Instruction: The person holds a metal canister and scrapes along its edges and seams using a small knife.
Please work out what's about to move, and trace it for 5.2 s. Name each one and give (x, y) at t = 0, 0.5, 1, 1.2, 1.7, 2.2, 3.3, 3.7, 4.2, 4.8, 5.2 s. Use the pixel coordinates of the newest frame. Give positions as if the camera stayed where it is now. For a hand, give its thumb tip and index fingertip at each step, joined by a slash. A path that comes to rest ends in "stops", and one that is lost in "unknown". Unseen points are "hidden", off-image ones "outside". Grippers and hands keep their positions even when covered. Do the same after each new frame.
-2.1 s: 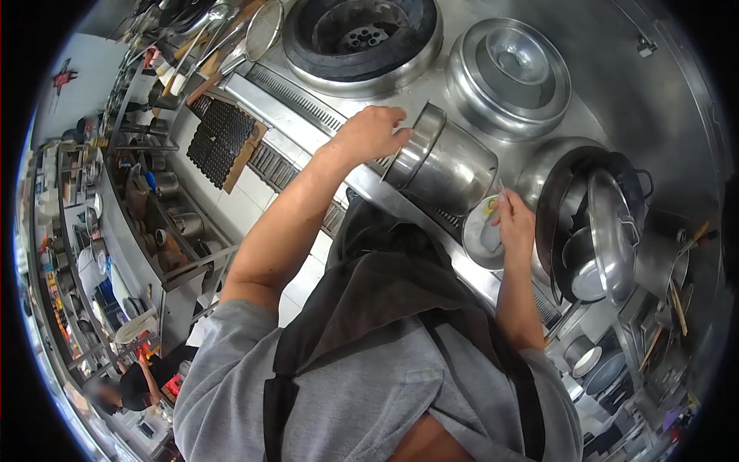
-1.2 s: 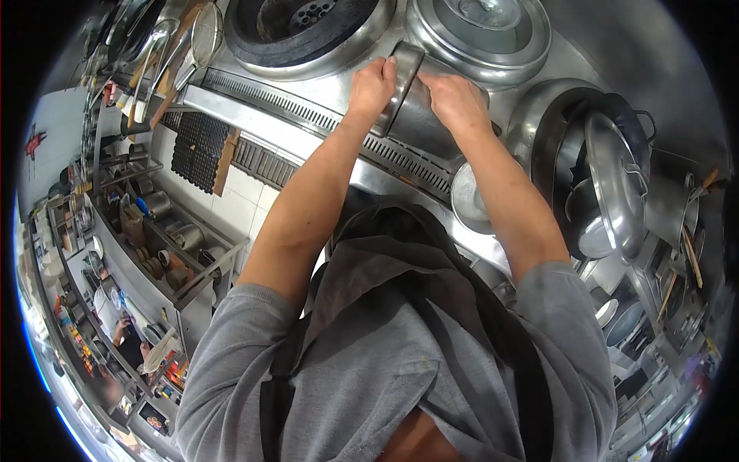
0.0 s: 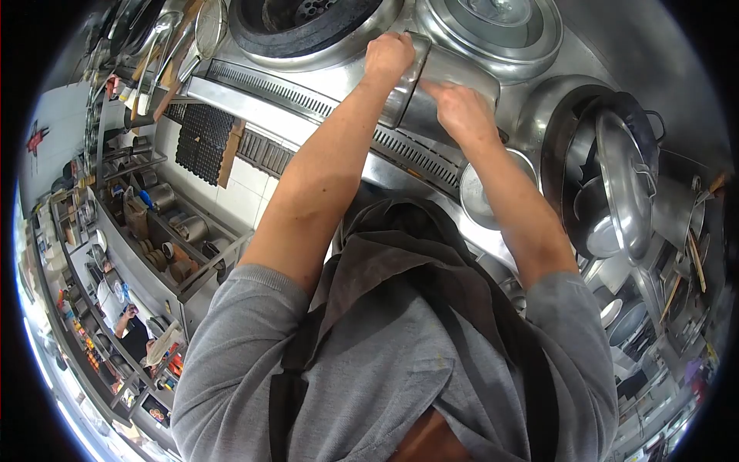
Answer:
small black-handled knife: hidden hidden (508, 117) (502, 132) (502, 135) (505, 116) (505, 126) (499, 135) (501, 137) (506, 129) (505, 126)
left hand: (407, 32)/(400, 42) (395, 66)/(390, 77) (402, 50)/(395, 63) (403, 48)/(397, 62) (399, 42)/(393, 53) (396, 58)/(391, 68) (399, 48)/(394, 60) (400, 46)/(395, 58) (403, 40)/(396, 50) (399, 59)/(395, 68) (399, 56)/(394, 66)
right hand: (447, 95)/(426, 83) (450, 78)/(431, 64) (454, 78)/(430, 63) (448, 93)/(426, 79) (447, 97)/(427, 84) (450, 81)/(426, 65) (445, 95)/(422, 81) (444, 102)/(419, 92) (445, 100)/(423, 85) (443, 93)/(426, 82) (446, 88)/(428, 75)

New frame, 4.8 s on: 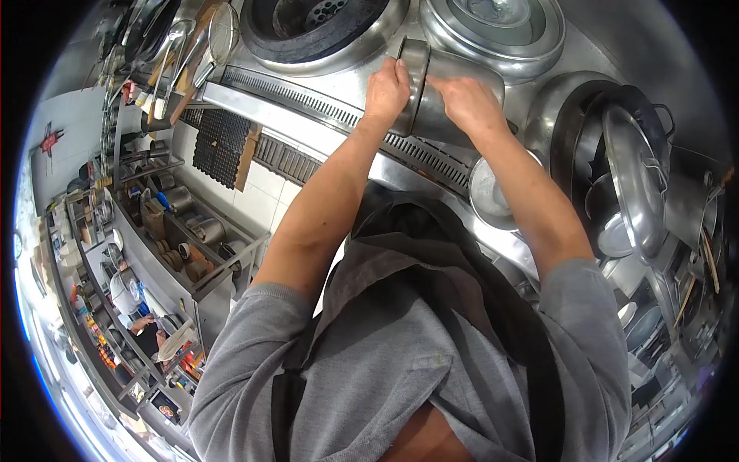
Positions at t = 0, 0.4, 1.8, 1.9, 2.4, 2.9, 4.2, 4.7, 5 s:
small black-handled knife: (510, 126) (509, 122) (501, 136) (498, 144) hidden hidden hidden (503, 126) (496, 110)
left hand: (402, 60)/(399, 70) (402, 57)/(399, 68) (406, 44)/(403, 55) (407, 41)/(403, 52) (406, 62)/(399, 69) (408, 49)/(403, 60) (389, 50)/(404, 59) (399, 57)/(408, 61) (398, 57)/(407, 63)
right hand: (447, 92)/(430, 82) (449, 87)/(431, 75) (448, 99)/(428, 82) (446, 109)/(425, 92) (452, 84)/(434, 69) (454, 90)/(433, 76) (451, 80)/(438, 69) (438, 91)/(428, 86) (427, 82)/(418, 78)

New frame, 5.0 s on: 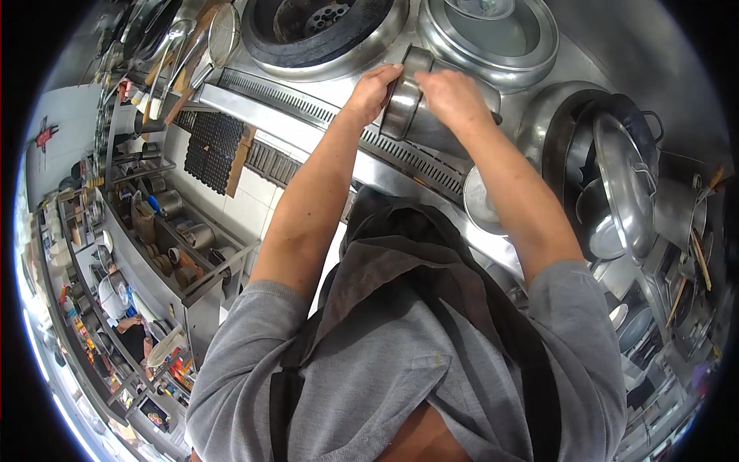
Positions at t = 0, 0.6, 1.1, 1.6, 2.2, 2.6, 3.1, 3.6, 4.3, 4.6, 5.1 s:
small black-handled knife: (494, 117) (475, 124) (461, 131) (523, 193) (501, 123) (496, 128) stops
small shiny steel bowl: (479, 7) (479, 7) (479, 7) (479, 7) (479, 7) (479, 7) outside (499, 23) (478, 35) (474, 37) (483, 32)
left hand: (399, 64)/(408, 70) (401, 61)/(407, 67) (404, 60)/(407, 67) (401, 59)/(408, 67) (378, 71)/(377, 83) (379, 70)/(377, 85) (385, 61)/(383, 77) (396, 59)/(393, 70) (403, 45)/(398, 53) (408, 52)/(400, 62) (374, 99)/(369, 99)
right hand: (428, 89)/(419, 86) (444, 95)/(441, 94) (466, 136)/(463, 125) (519, 195)/(520, 183) (513, 115)/(513, 111) (512, 16)/(515, 17) (526, 2)/(533, 1) (529, 28)/(533, 27) (513, 34)/(519, 32) (513, 35)/(522, 38) (518, 32)/(529, 37)

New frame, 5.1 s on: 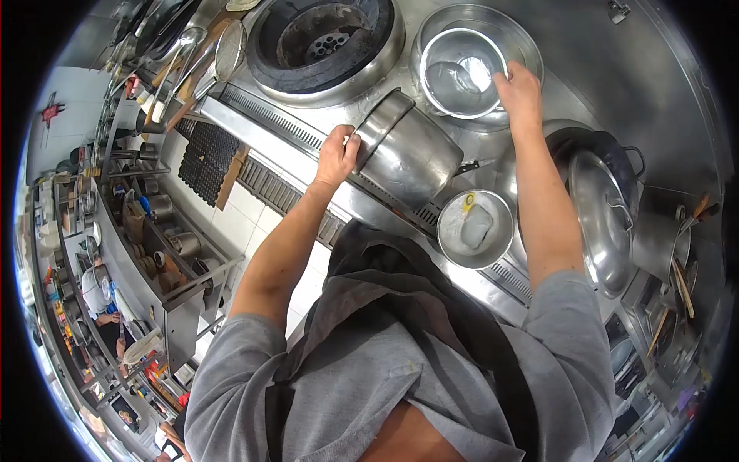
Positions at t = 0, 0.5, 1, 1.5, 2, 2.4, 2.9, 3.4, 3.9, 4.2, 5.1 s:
stainless steel canister: (408, 148) (414, 139) (415, 138) (397, 121) (398, 125) (398, 125) (398, 125) (398, 125) (401, 122) (389, 125) (382, 124)
small black-handled knife: (476, 165) (476, 165) (476, 165) (476, 165) (476, 165) (476, 165) (476, 165) (476, 165) (472, 170) (469, 173) (456, 151)
small shiny steel bowl: (463, 73) (467, 69) (473, 51) (484, 60) (456, 57) (467, 59) (483, 62) (489, 68) stops
left hand: (357, 133)/(354, 132) (375, 106)/(367, 121) (362, 111)/(360, 134) (353, 93)/(350, 109) (416, 88)/(421, 89) (421, 86)/(428, 85) (435, 84)/(440, 91) (407, 107)/(416, 101) (364, 83)/(357, 83) (340, 118)/(343, 135) (406, 114)/(400, 96)
right hand: (497, 73)/(508, 78) (500, 68)/(507, 70) (507, 53)/(511, 50) (509, 67)/(516, 71) (496, 59)/(507, 68) (503, 58)/(516, 68) (518, 55)/(530, 63) (511, 118)/(511, 115) (485, 154)/(493, 162) (476, 159)/(482, 167) (460, 134)/(453, 136)

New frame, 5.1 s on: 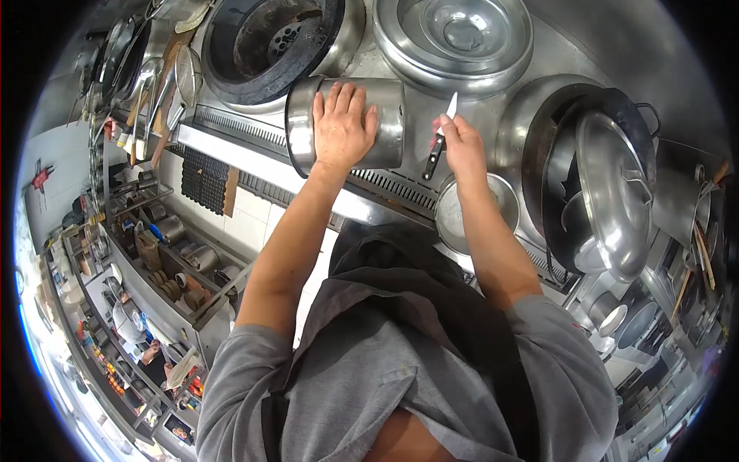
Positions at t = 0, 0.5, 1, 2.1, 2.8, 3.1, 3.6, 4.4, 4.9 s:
stainless steel canister: (349, 125) (320, 141) (317, 144) (316, 149) (317, 147) (317, 148) (318, 146) (324, 140) (327, 138)
small black-handled knife: (441, 135) (392, 154) (383, 164) (376, 164) (377, 160) (375, 161) (376, 159) (386, 143) hidden
left hand: (372, 109)/(362, 90) (335, 140)/(338, 123) (340, 138)/(341, 124) (342, 138)/(341, 124) (350, 135)/(343, 122) (351, 135)/(344, 122) (352, 133)/(344, 121) (357, 115)/(354, 111) (361, 109)/(356, 108)
right hand: (441, 118)/(435, 119) (394, 158)/(383, 143) (381, 168)/(369, 155) (378, 168)/(372, 161) (379, 164)/(372, 155) (380, 166)/(372, 158) (384, 164)/(374, 155) (391, 150)/(384, 139) (397, 158)/(390, 142)

